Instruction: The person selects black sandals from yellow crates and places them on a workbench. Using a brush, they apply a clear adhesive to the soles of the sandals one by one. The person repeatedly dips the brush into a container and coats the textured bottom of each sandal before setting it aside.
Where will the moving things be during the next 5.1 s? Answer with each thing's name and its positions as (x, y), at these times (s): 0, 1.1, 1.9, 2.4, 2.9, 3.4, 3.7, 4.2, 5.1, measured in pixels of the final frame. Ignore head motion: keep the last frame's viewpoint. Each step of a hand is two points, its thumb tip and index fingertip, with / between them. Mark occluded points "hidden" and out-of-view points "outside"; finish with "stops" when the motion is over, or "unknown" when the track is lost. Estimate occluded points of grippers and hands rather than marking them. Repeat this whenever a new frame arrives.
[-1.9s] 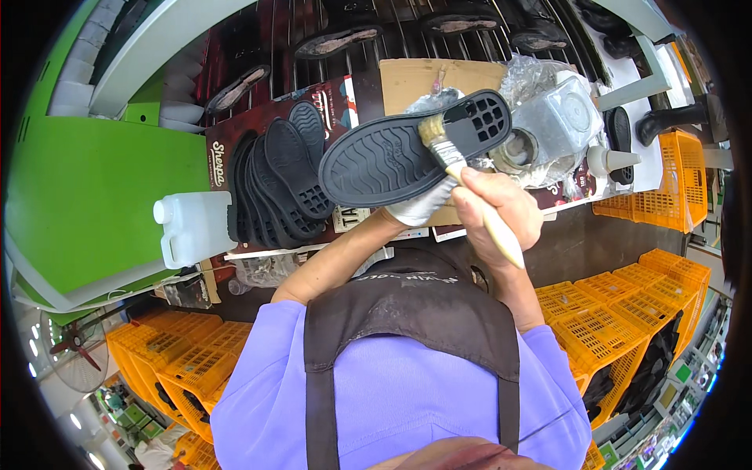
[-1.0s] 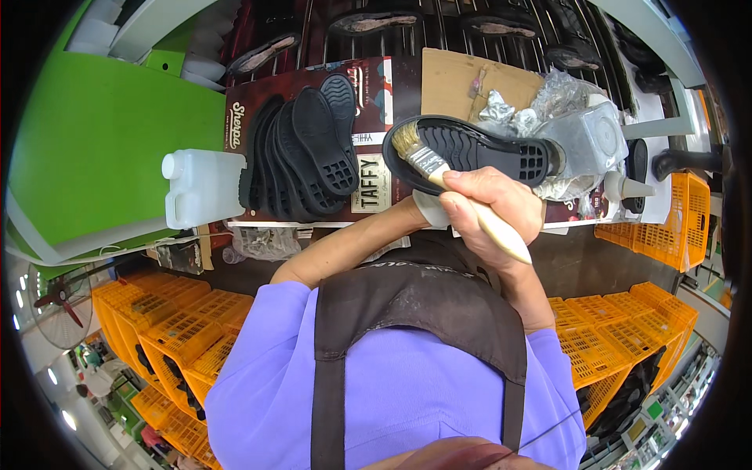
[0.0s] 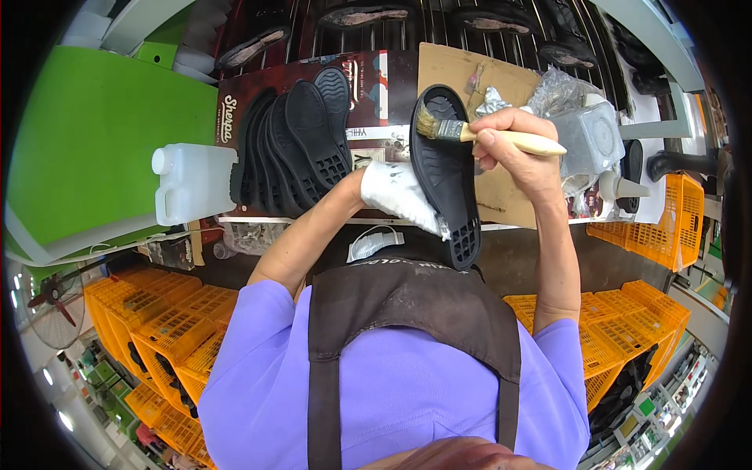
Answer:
wooden-handled glue brush: (488, 135) (467, 164) (468, 185) (454, 184) (456, 182) (548, 137) (515, 170) (433, 185) (439, 143)
black rubber sandal sole: (447, 174) (415, 126) (442, 161) (439, 193) (434, 207) (404, 121) (372, 136) (406, 152) (430, 186)
left hand: (430, 232)/(455, 201) (381, 131)/(414, 127) (416, 144)/(437, 144) (427, 190)/(445, 180) (415, 191)/(442, 179) (420, 138)/(435, 123) (446, 155)/(436, 110) (446, 183)/(452, 152) (445, 236)/(467, 204)
right hand: (479, 133)/(473, 130) (458, 161)/(451, 157) (462, 187)/(453, 181) (462, 204)/(449, 187) (461, 206)/(452, 194) (557, 153)/(547, 139) (504, 171)/(513, 159) (407, 183)/(418, 168) (427, 158)/(426, 151)

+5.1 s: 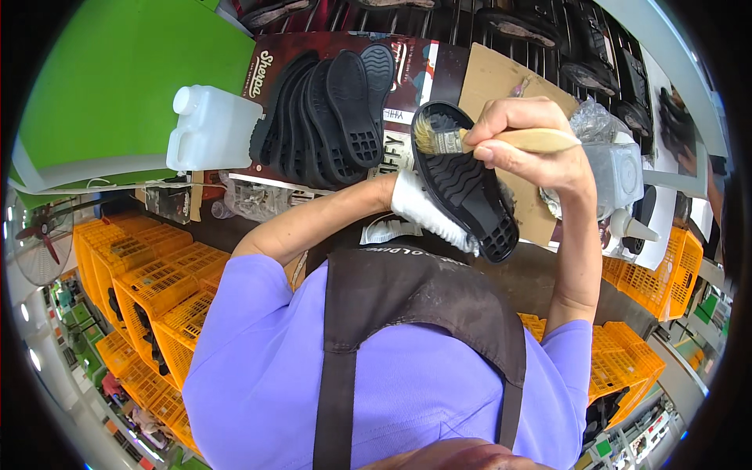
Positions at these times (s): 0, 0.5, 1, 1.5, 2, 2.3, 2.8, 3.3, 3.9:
wooden-handled glue brush: (493, 141) (549, 128) (509, 125) (529, 141) (563, 160) (556, 152) (558, 183) (598, 206) (599, 208)
black rubber sandal sole: (463, 182) (445, 125) (449, 129) (442, 124) (421, 105) hidden hidden hidden hidden
black rubber sandal sole: (353, 108) (353, 108) (353, 108) (353, 108) (353, 108) (353, 108) (353, 108) (391, 80) (353, 94)
left hand: (469, 235)/(495, 208) (421, 126)/(459, 138) (407, 108)/(457, 136) (403, 117)/(442, 128) (375, 96)/(432, 101) unknown
right hand: (480, 153)/(478, 146) (544, 134)/(538, 122) (504, 136)/(496, 128) (507, 141)/(503, 129) (560, 169)/(553, 155) (572, 157)/(562, 143) (564, 187)/(558, 176) (598, 198)/(595, 196) (595, 191)/(590, 196)

